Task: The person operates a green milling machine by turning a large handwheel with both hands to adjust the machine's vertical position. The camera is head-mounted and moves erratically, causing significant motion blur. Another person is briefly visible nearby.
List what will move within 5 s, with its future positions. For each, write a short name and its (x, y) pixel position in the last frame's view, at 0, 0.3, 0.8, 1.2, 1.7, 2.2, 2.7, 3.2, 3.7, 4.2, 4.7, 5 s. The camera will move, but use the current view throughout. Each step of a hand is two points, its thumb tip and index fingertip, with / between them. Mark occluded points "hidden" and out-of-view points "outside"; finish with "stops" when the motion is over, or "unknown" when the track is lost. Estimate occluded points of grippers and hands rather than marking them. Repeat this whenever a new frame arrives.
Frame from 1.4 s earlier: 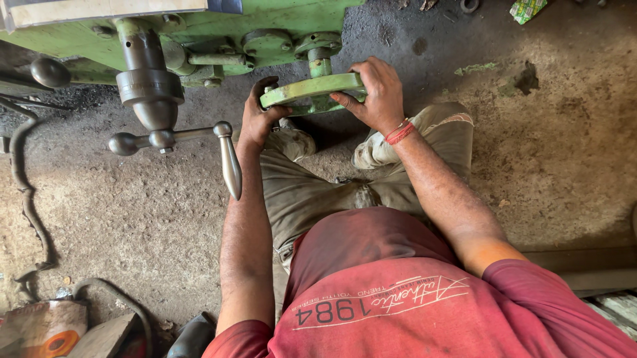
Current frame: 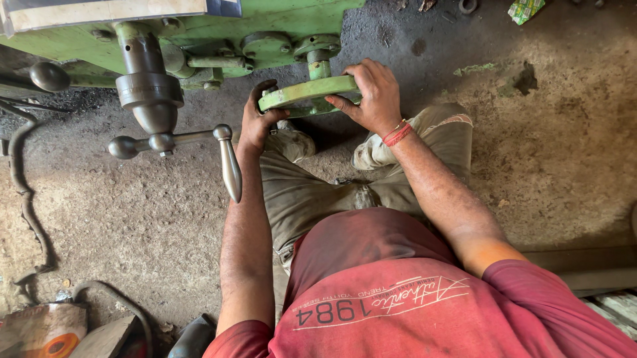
left hand: (284, 115)/(274, 81) (285, 115)/(274, 81) (285, 116)/(275, 81) (284, 116)/(274, 81) (284, 116)/(273, 82) (283, 116)/(274, 83) (283, 116)/(273, 82) (283, 116)/(274, 83) (282, 118)/(274, 84) (283, 117)/(277, 87) (286, 117)/(276, 93) (287, 117)/(279, 97)
right hand: (325, 98)/(348, 76) (324, 100)/(348, 77) (323, 100)/(347, 77) (321, 101)/(346, 77) (320, 101)/(344, 77) (318, 100)/(342, 76) (317, 101)/(341, 77) (316, 100)/(339, 76) (314, 101)/(337, 76) (313, 103)/(334, 76) stops

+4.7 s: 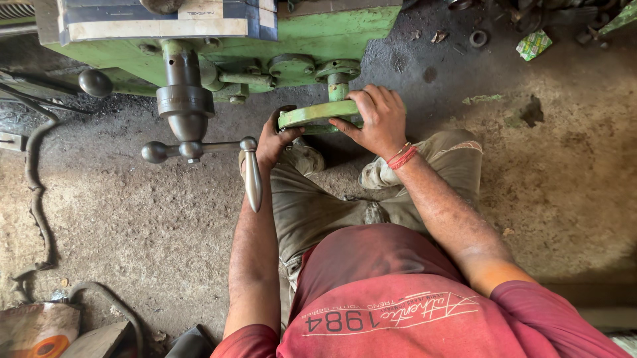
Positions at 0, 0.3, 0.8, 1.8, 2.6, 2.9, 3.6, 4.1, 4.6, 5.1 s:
left hand: (301, 132)/(293, 108) (302, 132)/(295, 112) (295, 130)/(284, 118) (296, 129)/(281, 121) (298, 129)/(294, 123) (298, 130)/(294, 121) (302, 131)/(298, 123) stops
right hand: (330, 122)/(352, 98) (330, 122)/(351, 99) (330, 123)/(350, 100) (331, 124)/(348, 100) (329, 124)/(346, 98) (328, 124)/(345, 99) (328, 123)/(344, 99) (327, 124)/(342, 99) stops

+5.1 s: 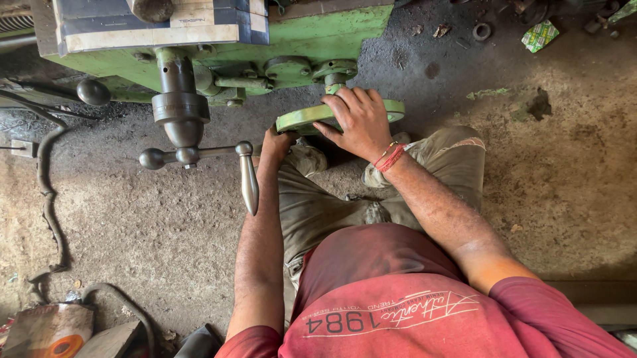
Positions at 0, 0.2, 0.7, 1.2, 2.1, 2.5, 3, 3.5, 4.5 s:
right hand: (316, 125)/(327, 100) (316, 125)/(326, 100) (314, 125)/(325, 100) (313, 125)/(322, 100) (311, 126)/(319, 101) (310, 126)/(317, 101) (308, 127)/(315, 102) (307, 127)/(313, 101) (330, 122)/(339, 100)

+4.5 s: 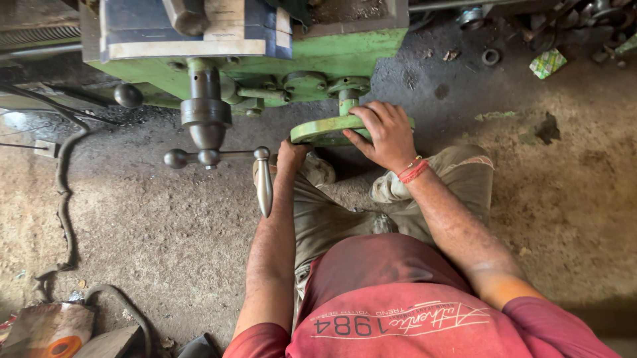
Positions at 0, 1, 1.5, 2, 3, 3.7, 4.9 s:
left hand: (312, 145)/(300, 139) (313, 147)/(302, 140) (314, 147)/(303, 142) (315, 148)/(301, 141) (313, 143)/(295, 126) (316, 122)/(305, 129) (313, 121)/(303, 131)
right hand: (345, 132)/(354, 111) (341, 132)/(353, 111) (341, 131)/(352, 112) (340, 132)/(352, 112) (338, 134)/(344, 112) (342, 135)/(348, 112) (378, 132)/(395, 120)

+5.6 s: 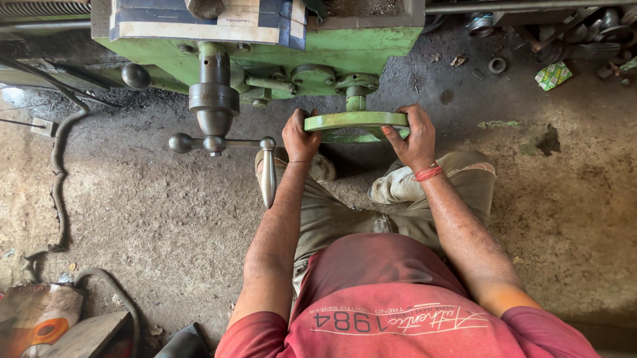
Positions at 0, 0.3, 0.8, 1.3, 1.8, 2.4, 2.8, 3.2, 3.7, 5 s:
right hand: (380, 128)/(398, 117) (379, 128)/(398, 117) (378, 128)/(397, 116) (377, 128)/(397, 115) (375, 128)/(396, 115) (373, 128)/(394, 115) (372, 128)/(394, 113) (370, 128)/(393, 113) (368, 128)/(391, 113) (363, 129)/(387, 113)

